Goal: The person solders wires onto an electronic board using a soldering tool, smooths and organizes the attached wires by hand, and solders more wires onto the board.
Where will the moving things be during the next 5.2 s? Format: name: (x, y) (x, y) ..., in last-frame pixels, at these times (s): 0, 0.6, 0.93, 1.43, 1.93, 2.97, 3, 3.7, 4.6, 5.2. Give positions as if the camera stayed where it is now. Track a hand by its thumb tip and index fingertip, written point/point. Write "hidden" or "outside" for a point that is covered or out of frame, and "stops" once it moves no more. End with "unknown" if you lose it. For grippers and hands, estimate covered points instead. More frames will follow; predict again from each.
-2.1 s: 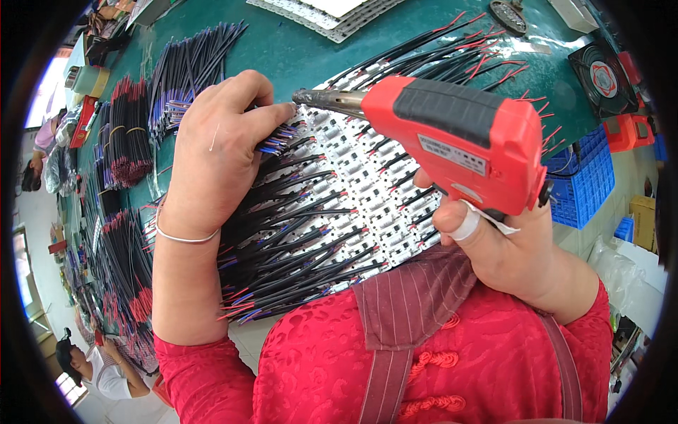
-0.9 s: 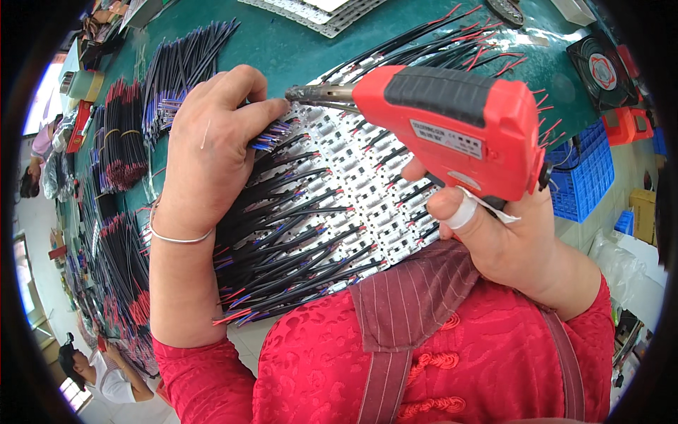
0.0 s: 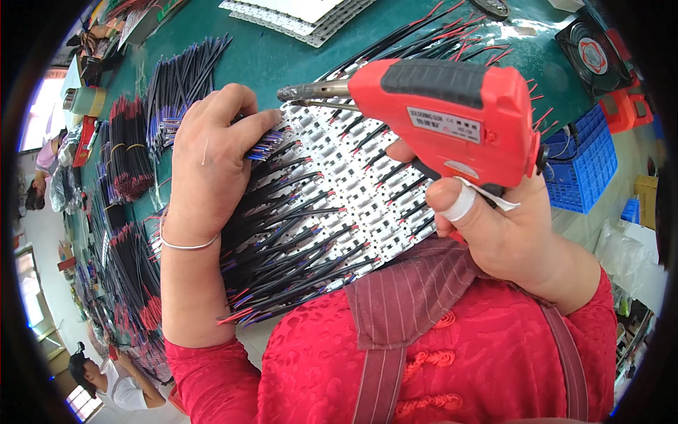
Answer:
red soldering gun: (445, 117) (436, 128) (432, 129) (425, 129) (420, 132) (422, 124) (420, 124) (411, 130) (481, 127) (486, 149)
handful of black wires with blue tips: (264, 146) (257, 145) (265, 151) (266, 151) (266, 151) (264, 149) (265, 149) (265, 146) (253, 154) (250, 156)
left hand: (237, 141)/(272, 113) (238, 138)/(267, 117) (244, 143)/(272, 119) (247, 141)/(272, 120) (250, 141)/(272, 119) (240, 143)/(271, 115) (240, 143)/(271, 115) (238, 143)/(269, 117) (231, 148)/(265, 117) (223, 153)/(250, 107)
right hand: (435, 188)/(418, 116) (426, 200)/(415, 143) (415, 204)/(411, 164) (415, 203)/(404, 152) (406, 207)/(398, 158) (411, 198)/(397, 139) (409, 198)/(396, 138) (399, 197)/(394, 160) (466, 198)/(440, 144) (465, 220)/(449, 163)

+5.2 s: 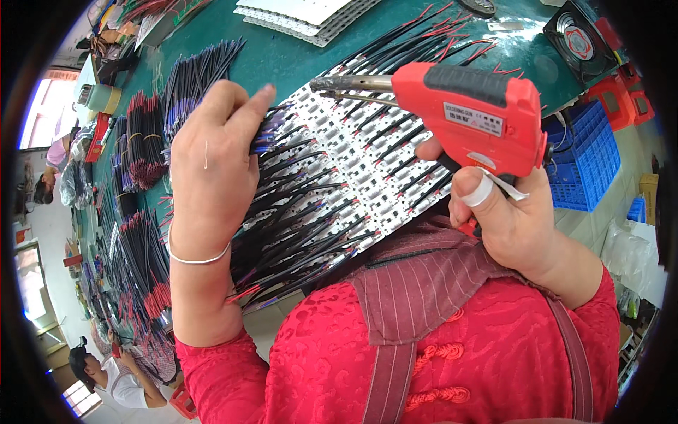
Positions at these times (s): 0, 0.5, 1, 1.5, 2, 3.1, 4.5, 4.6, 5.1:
red soldering gun: (471, 112) (457, 118) (448, 126) (437, 129) (438, 129) (429, 134) (445, 130) (441, 131) (434, 133)
handful of black wires with blue tips: (264, 136) (285, 148) (293, 150) (297, 149) (296, 148) (296, 148) (280, 145) (279, 146) (285, 149)
left hand: (239, 134)/(265, 91) (266, 139)/(287, 120) (271, 147)/(291, 121) (271, 152)/(292, 117) (269, 147)/(292, 115) (269, 149)/(293, 118) (256, 144)/(288, 118) (255, 144)/(287, 118) (266, 142)/(289, 121)
right hand: (458, 176)/(441, 131) (443, 185)/(431, 150) (436, 193)/(427, 153) (428, 200)/(419, 141) (428, 195)/(418, 140) (423, 193)/(410, 134) (431, 192)/(425, 155) (431, 198)/(425, 152) (425, 195)/(419, 143)

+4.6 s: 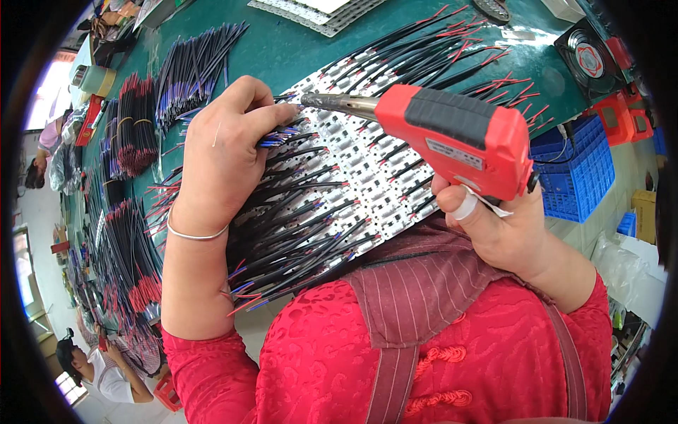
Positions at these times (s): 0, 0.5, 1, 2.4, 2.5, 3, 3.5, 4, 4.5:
red soldering gun: (456, 136) (448, 137) (447, 135) (449, 135) (446, 135) (442, 137) (440, 134) (478, 128) (503, 139)
handful of black wires with blue tips: (278, 138) (283, 141) (282, 143) (288, 143) (288, 143) (289, 138) (289, 137) (292, 136) (204, 139)
left hand: (252, 134)/(288, 109) (264, 133)/(291, 111) (264, 129)/(291, 112) (258, 139)/(293, 108) (258, 139)/(293, 108) (266, 137)/(291, 111) (266, 136)/(292, 110) (261, 137)/(296, 106) (181, 145)/(207, 97)
right hand: (439, 205)/(436, 156) (434, 201)/(430, 146) (435, 197)/(432, 151) (432, 200)/(429, 160) (430, 201)/(428, 157) (427, 201)/(424, 150) (427, 195)/(425, 146) (460, 188)/(453, 152) (478, 195)/(467, 159)

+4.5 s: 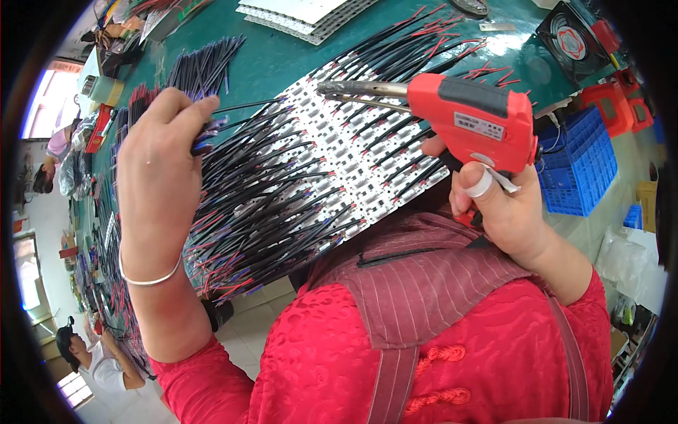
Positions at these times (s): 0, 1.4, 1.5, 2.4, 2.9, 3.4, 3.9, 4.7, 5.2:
red soldering gun: (475, 118) (454, 136) (453, 138) (445, 140) (455, 140) (446, 142) (439, 144) (457, 128) (453, 135)
handful of black wires with blue tips: (208, 136) (296, 154) (297, 153) (298, 154) (294, 151) (291, 153) (293, 152) (292, 150) (277, 145)
left hand: (187, 141)/(210, 99) (276, 145)/(293, 124) (277, 144)/(293, 124) (282, 141)/(287, 128) (266, 143)/(293, 117) (263, 146)/(292, 120) (263, 146)/(290, 121) (265, 143)/(293, 120) (254, 145)/(289, 118)
right hand: (455, 172)/(443, 141) (434, 201)/(429, 154) (432, 202)/(427, 157) (423, 201)/(416, 153) (432, 205)/(426, 153) (428, 202)/(420, 164) (422, 199)/(417, 161) (433, 191)/(428, 146) (432, 196)/(426, 155)

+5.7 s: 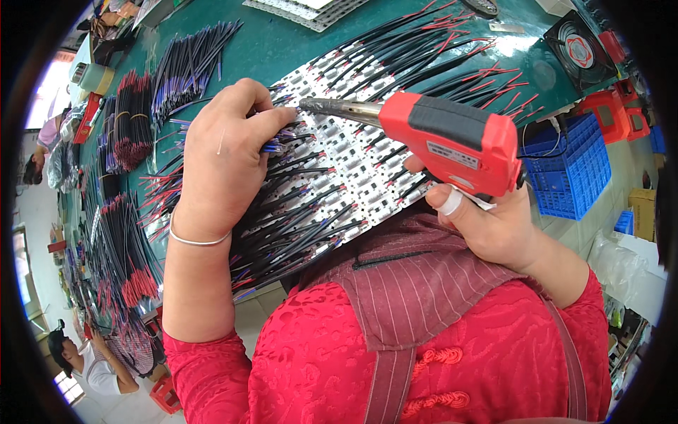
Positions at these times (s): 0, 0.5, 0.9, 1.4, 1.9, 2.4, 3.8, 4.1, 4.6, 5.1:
red soldering gun: (451, 138) (450, 143) (471, 133) (473, 139) (479, 138) (478, 143) (462, 152) (455, 158) (452, 161) (474, 156)
handful of black wires with blue tips: (278, 143) (282, 147) (284, 147) (267, 143) (261, 144) (287, 154) (296, 159) stops
left hand: (247, 138)/(287, 110) (257, 135)/(287, 113) (256, 134)/(288, 111) (252, 128)/(284, 99) (229, 143)/(267, 80) (267, 144)/(287, 120) (279, 149)/(294, 129) (281, 147)/(295, 131) unknown
right hand: (434, 197)/(428, 161) (427, 202)/(421, 166) (436, 201)/(433, 153) (447, 197)/(443, 160) (453, 194)/(450, 160) (453, 200)/(447, 161) (441, 213)/(437, 159) (436, 214)/(432, 167) (433, 216)/(430, 171) (447, 219)/(443, 160)

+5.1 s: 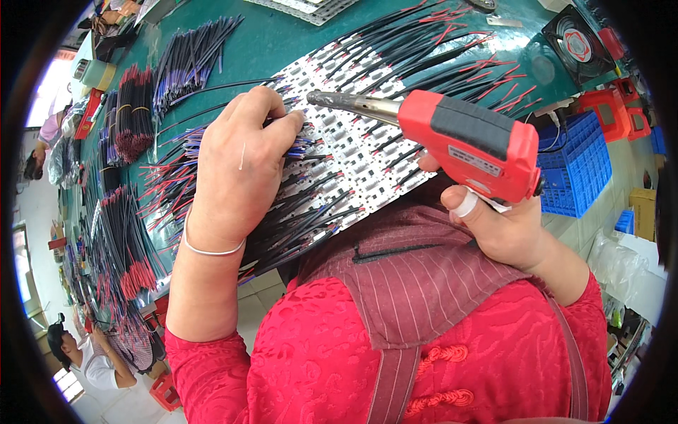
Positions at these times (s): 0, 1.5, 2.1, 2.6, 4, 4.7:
red soldering gun: (471, 142) (453, 155) (465, 153) (463, 146) (467, 145) (460, 141)
handful of black wires with blue tips: (297, 148) (281, 141) (282, 142) (281, 142) (283, 142) (287, 142)
left hand: (281, 134)/(294, 119) (258, 136)/(290, 115) stops
right hand: (445, 205)/(440, 146) (436, 210)/(431, 165) (435, 207)/(435, 161) (437, 204)/(436, 157) (439, 203)/(435, 163) (439, 198)/(434, 155)

